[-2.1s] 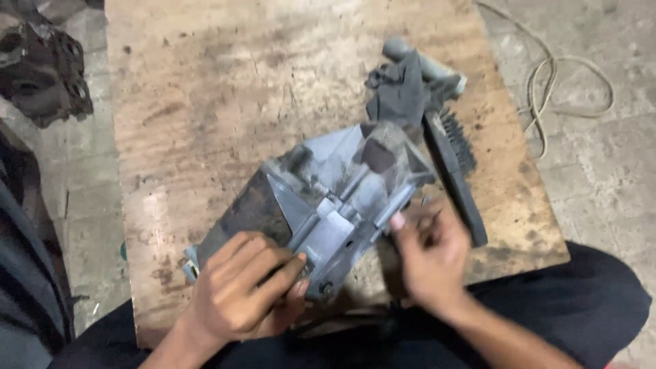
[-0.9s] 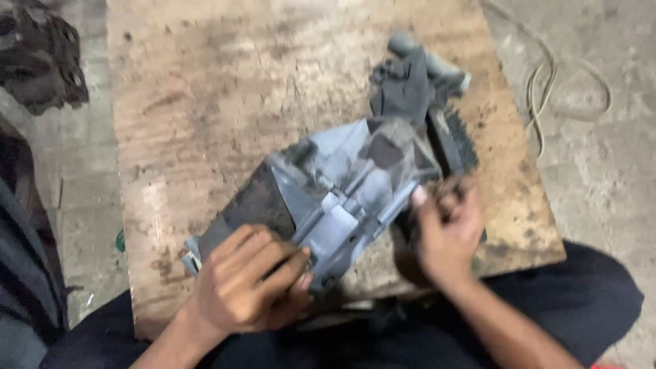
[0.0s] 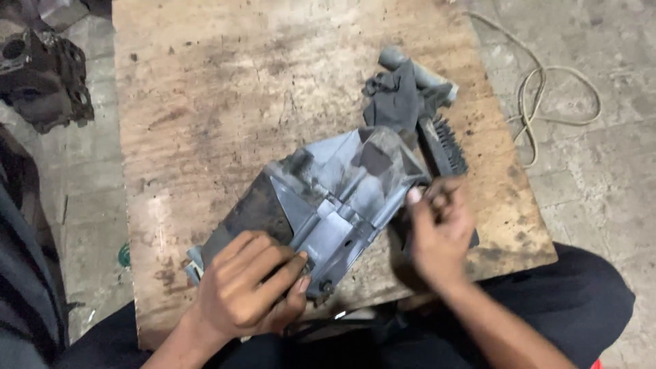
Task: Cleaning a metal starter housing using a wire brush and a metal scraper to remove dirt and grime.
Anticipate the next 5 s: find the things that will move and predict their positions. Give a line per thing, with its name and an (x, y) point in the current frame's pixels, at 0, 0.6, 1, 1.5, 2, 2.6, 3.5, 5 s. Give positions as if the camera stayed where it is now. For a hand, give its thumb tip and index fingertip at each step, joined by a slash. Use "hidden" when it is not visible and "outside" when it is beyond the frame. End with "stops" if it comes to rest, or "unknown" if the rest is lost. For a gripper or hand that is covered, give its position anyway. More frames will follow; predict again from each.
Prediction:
small dark abrasive scraping piece: hidden (422, 197) (420, 200) (416, 203) (404, 215) hidden hidden (409, 224)
right hand: (415, 197)/(423, 202) (414, 206)/(426, 209) (390, 238)/(398, 238) (409, 213)/(418, 214) (398, 225)/(406, 228) (401, 220)/(409, 221) (409, 211)/(416, 218) (414, 232)/(413, 218)

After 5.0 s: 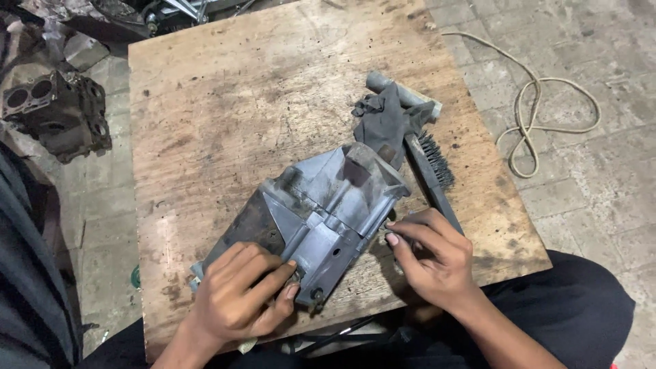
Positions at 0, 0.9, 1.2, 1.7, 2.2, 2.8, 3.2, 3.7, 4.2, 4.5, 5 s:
grey metal starter motor housing: (311, 220) (313, 209) (309, 206) (308, 210) (308, 209) (304, 211) (299, 211) (297, 208) stops
small dark abrasive scraping piece: (386, 232) (379, 238) (380, 238) (385, 234) (381, 235) (382, 219) (376, 167) (369, 183) (369, 183) (370, 185) hidden
left hand: (295, 280)/(292, 272) (274, 257)/(274, 252) (275, 254)/(274, 248) (275, 258)/(275, 251) (275, 256)/(273, 249) (272, 256)/(270, 251) (266, 259)/(266, 251) (264, 255)/(264, 249) stops
right hand: (391, 239)/(389, 226) (383, 253)/(388, 245) (387, 252)/(393, 249) (386, 253)/(387, 231) (390, 251)/(383, 237) (386, 231)/(383, 218) (388, 179)/(378, 166) (386, 205)/(367, 192) (388, 204)/(366, 192) (383, 211)/(369, 194) (364, 213)/(356, 208)

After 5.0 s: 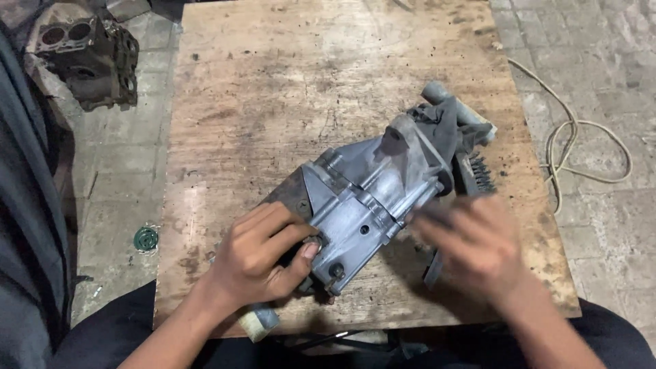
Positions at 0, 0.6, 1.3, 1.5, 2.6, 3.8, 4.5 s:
small dark abrasive scraping piece: hidden hidden hidden hidden (437, 189) hidden (420, 195)
left hand: (315, 244)/(314, 237) (314, 243)/(312, 237) (314, 244)/(312, 237) (314, 243)/(312, 237) (318, 239)/(316, 235) (310, 247)/(308, 239) (108, 121)/(155, 128)
right hand: (418, 218)/(409, 212) (435, 201)/(425, 202) (423, 218)/(406, 221) (427, 204)/(417, 204) (445, 183)/(436, 189) (435, 202)/(417, 208) (439, 206)/(418, 198)

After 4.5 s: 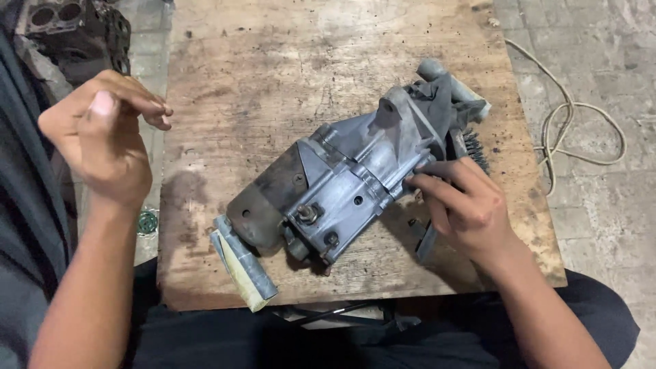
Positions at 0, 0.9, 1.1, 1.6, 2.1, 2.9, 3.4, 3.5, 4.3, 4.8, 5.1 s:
small dark abrasive scraping piece: (412, 176) (385, 199) (408, 179) hidden hidden hidden (412, 173) (412, 174) (408, 176) (406, 178) (412, 174)
left hand: (107, 99)/(153, 108) (318, 236)/(314, 202) (321, 235)/(316, 205) (324, 234)/(317, 205) (323, 234)/(315, 205) (325, 233)/(318, 204) stops
right hand: (431, 187)/(410, 179) (402, 200)/(386, 198) (425, 177)/(409, 175) (415, 180)/(403, 182) (411, 197)/(391, 196) (419, 184)/(399, 187) (430, 175)/(412, 170) (425, 186)/(399, 193) (418, 186)/(396, 185) (413, 179)/(408, 169) (430, 163)/(413, 165)

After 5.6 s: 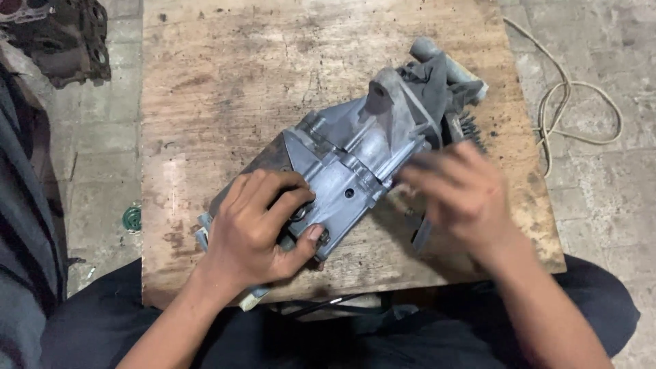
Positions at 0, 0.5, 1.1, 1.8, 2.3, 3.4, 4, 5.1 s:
small dark abrasive scraping piece: (392, 182) (373, 199) (383, 196) (394, 193) hidden hidden (368, 202) (372, 205)
right hand: (416, 163)/(400, 169) (380, 213)/(376, 200) (367, 218)/(361, 210) (398, 205)/(400, 191) (370, 221)/(365, 215) (371, 235)/(362, 227) (376, 218)/(370, 194) (383, 219)/(375, 199)

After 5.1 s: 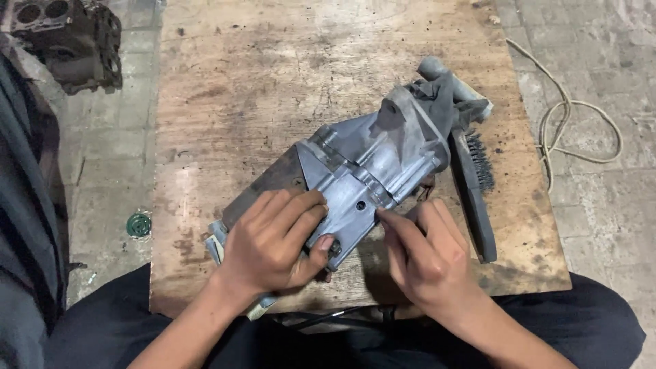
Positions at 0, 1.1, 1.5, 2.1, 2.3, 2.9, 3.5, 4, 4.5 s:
small dark abrasive scraping piece: (378, 213) (362, 198) (363, 197) (375, 215) (359, 187) (373, 211) (363, 194) (361, 185) (365, 191)
right hand: (389, 227)/(382, 208) (375, 217)/(365, 191) (375, 218)/(367, 193) (393, 234)/(380, 211) (372, 205)/(364, 185) (387, 231)/(376, 207) (377, 206)/(369, 190) (370, 196)/(364, 181) (373, 205)/(368, 186)

